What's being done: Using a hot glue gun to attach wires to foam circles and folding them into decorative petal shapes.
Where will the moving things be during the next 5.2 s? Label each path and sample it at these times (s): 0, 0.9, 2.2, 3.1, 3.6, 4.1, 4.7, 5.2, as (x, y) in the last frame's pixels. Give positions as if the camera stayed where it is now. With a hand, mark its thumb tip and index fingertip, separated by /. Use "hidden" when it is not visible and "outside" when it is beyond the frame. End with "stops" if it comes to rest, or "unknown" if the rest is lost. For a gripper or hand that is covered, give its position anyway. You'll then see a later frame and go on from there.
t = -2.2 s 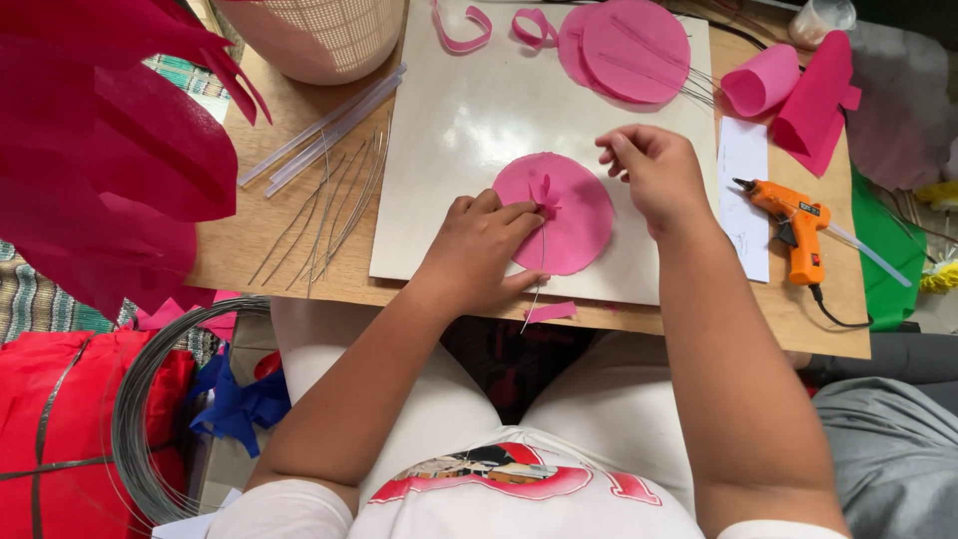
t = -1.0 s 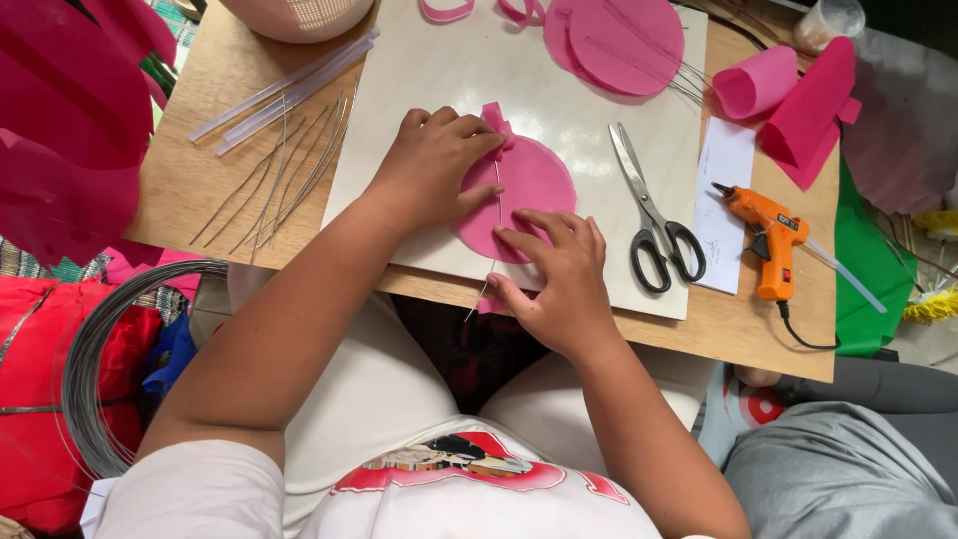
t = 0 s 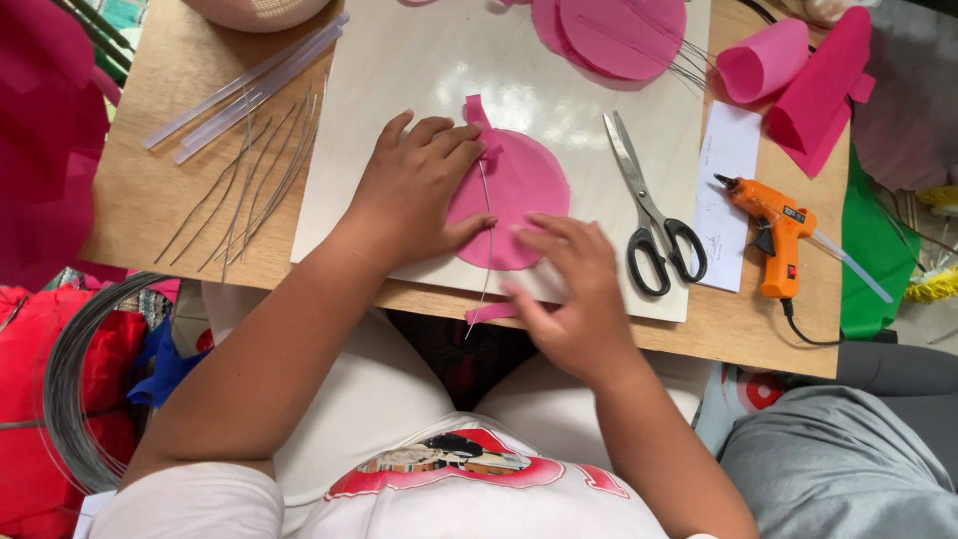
orange hot glue gun: (777, 214) (774, 214) (777, 218) (777, 218) (777, 218) (776, 214) (840, 197) (825, 229)
black-handled scissors: (647, 210) (647, 210) (645, 212) (567, 148) (548, 143) (537, 135) stops
long pink strip with a curled end: (479, 120) (489, 139) (458, 97) (456, 93) (456, 88) stops
left hand: (490, 223)/(480, 150) (489, 167)/(476, 143) (469, 139)/(468, 67) (422, 97)/(468, 70) (436, 98)/(465, 52) (402, 61)/(415, 53) (651, 333)/(655, 332) (793, 277)/(780, 276)
right hand: (501, 288)/(512, 237) (770, 259)/(785, 261) (651, 276)/(680, 252) (619, 180)/(617, 155) (608, 175)/(606, 135) (762, 259)/(794, 270) (812, 258)/(822, 258) (765, 302)/(796, 287)

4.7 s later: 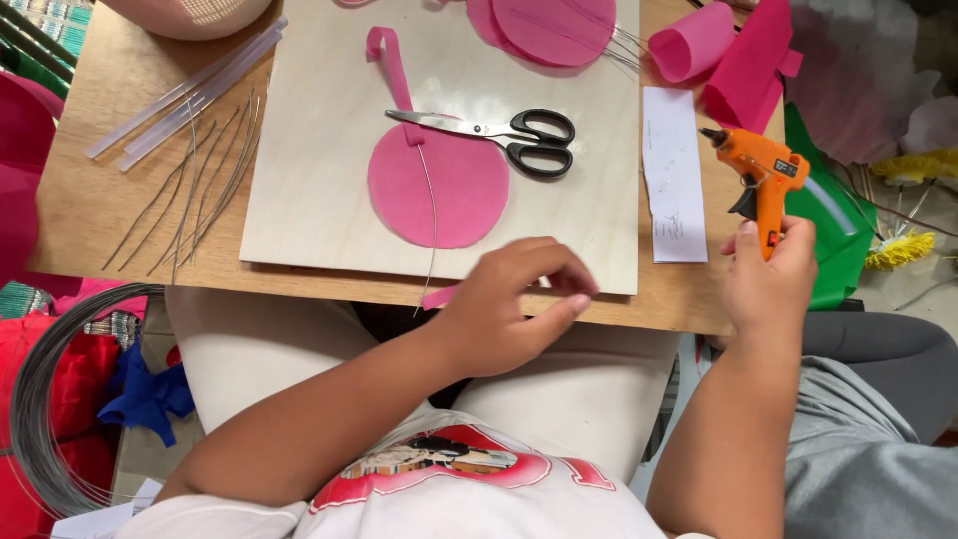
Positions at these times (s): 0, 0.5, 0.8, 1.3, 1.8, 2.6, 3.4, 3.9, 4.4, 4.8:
orange hot glue gun: (766, 163) (746, 190) (744, 189) (787, 202) (759, 200) (491, 163) (470, 156) stops
left hand: (583, 298)/(588, 298) (727, 242)/(719, 244) (728, 236)/(729, 225) (751, 252)/(756, 231) (736, 252)/(741, 233) (505, 201)/(545, 200) (488, 193)/(528, 194) (488, 192)/(530, 193) (488, 192)/(523, 196) (484, 190)/(519, 196)
right hand: (751, 225)/(761, 225) (704, 268)/(730, 251) (839, 259)/(847, 225) (902, 272)/(872, 277) (881, 260)/(849, 267) (556, 144)/(566, 158) (519, 138)/(534, 157) (516, 135)/(531, 156) (510, 136)/(523, 155) (505, 135)/(522, 153)

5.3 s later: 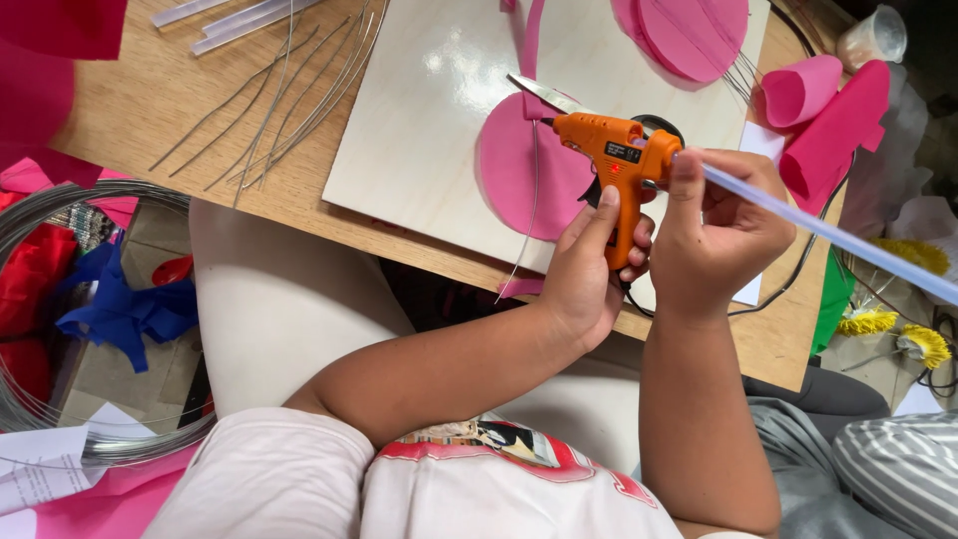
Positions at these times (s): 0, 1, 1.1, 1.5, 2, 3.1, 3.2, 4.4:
orange hot glue gun: (615, 148) (650, 138) (658, 140) (648, 150) (624, 157) (619, 160) (618, 161) (610, 162)
left hand: (610, 187)/(639, 205) (644, 259)/(654, 265) (647, 300)/(648, 294) (530, 220)/(538, 208) (504, 195)/(505, 144) (529, 221)/(503, 144) stops
right hand: (691, 147)/(684, 165) (652, 173)/(623, 187) (651, 176)/(627, 193) (627, 194)/(628, 200) (606, 188)/(603, 206) (604, 196)/(602, 217) (600, 192)/(600, 216) (594, 192)/(594, 245)

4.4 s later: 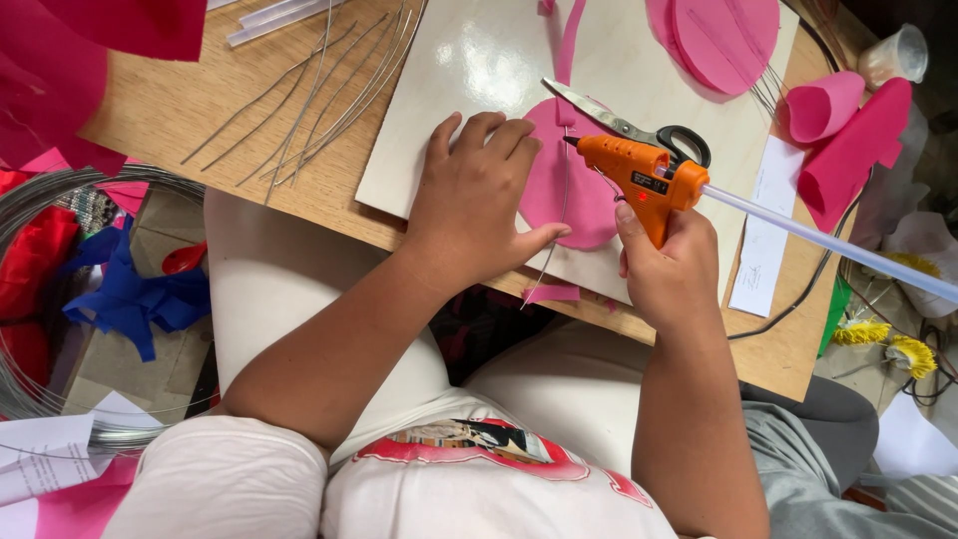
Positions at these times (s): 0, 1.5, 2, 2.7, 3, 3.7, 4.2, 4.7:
orange hot glue gun: (644, 174) (662, 206) stops
left hand: (560, 231)/(534, 150) (772, 206)/(795, 220) (777, 206)/(784, 224) (753, 184)/(770, 207) (747, 170)/(760, 198) (768, 185)/(771, 184) (735, 163)/(745, 180) (730, 171)/(745, 185)
right hand: (625, 202)/(622, 255) (642, 208)/(621, 227) (640, 209)/(624, 218) (638, 202)/(623, 206) (641, 199)/(624, 207) (645, 200)/(619, 219) stops

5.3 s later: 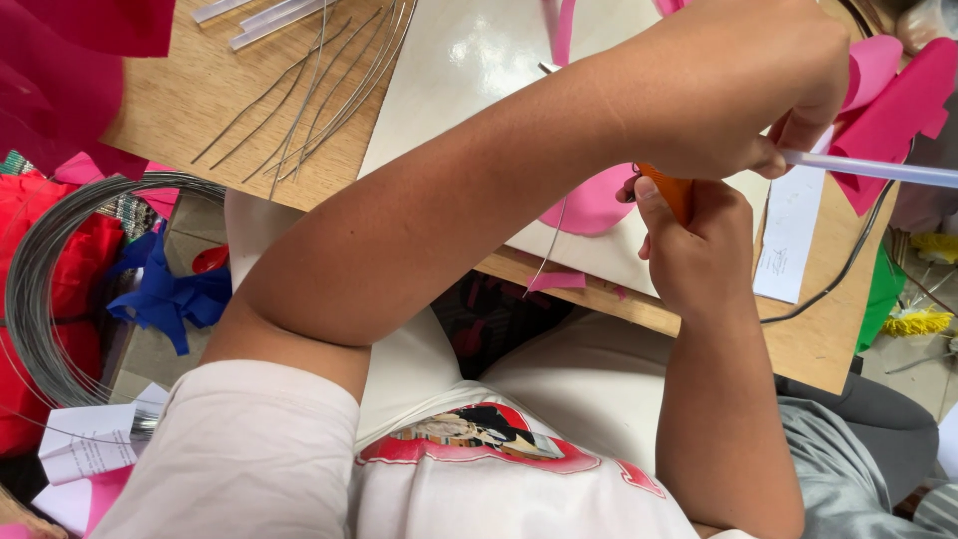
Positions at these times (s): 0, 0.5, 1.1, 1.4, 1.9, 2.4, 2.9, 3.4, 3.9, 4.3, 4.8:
left hand: (749, 146)/(758, 164) (756, 166)/(762, 168) (748, 163)/(758, 169) (747, 164)/(759, 168) (738, 161)/(749, 175) (734, 170)/(746, 172) (754, 172)/(765, 188) (747, 175)/(759, 187) (745, 176)/(754, 182) (749, 175)/(755, 189) (743, 181)/(753, 188)
right hand: (648, 182)/(629, 194) (652, 193)/(639, 201) (649, 196)/(643, 219) (649, 197)/(638, 212) (643, 205)/(636, 229) (641, 204)/(633, 228) (656, 208)/(643, 228) (654, 212)/(645, 237) (650, 209)/(645, 236) (652, 212)/(643, 237) (649, 218)/(642, 238)

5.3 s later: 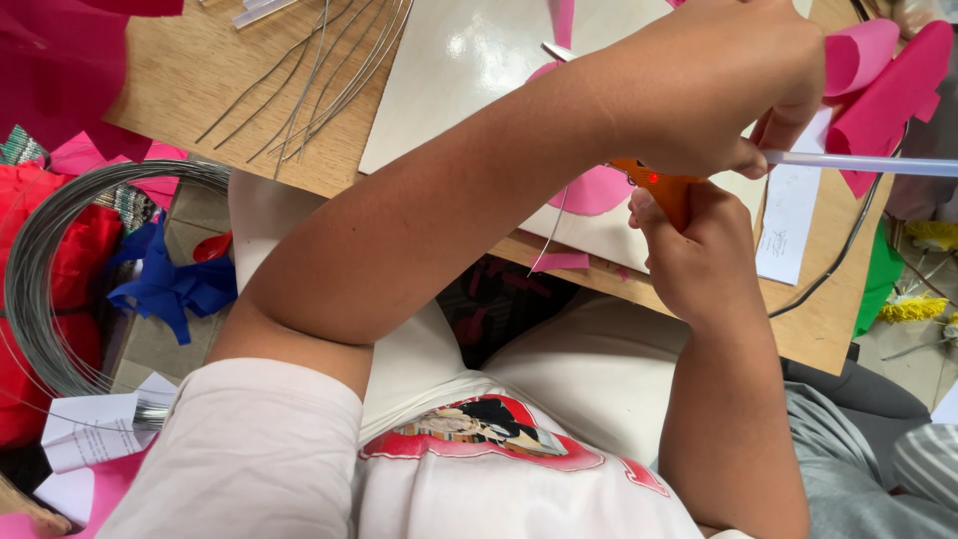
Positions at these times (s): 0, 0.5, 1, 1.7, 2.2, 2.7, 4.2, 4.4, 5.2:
orange hot glue gun: (663, 183) (671, 187) (678, 200) (658, 158) (878, 182) (844, 219) (819, 203) (814, 202) (817, 231)
white slip of paper with writing: (790, 198) (790, 198) (790, 198) (790, 198) (790, 198) (790, 198) (790, 198) (801, 176) (803, 189)
left hand: (741, 160)/(746, 156) (747, 158)/(756, 166) (734, 178)/(801, 116) (556, 209)/(533, 153) (557, 204)/(529, 161) (562, 210)/(533, 156) (712, 335)/(721, 283) (751, 358)/(773, 285) (744, 377)/(758, 296)
right hand: (645, 194)/(642, 220) (654, 198)/(648, 223) (654, 197)/(646, 218) (647, 196)/(642, 209) (896, 205)/(860, 198) (875, 239)/(838, 250) (823, 243)/(820, 258) (816, 242)/(815, 259) (818, 267)/(828, 276)

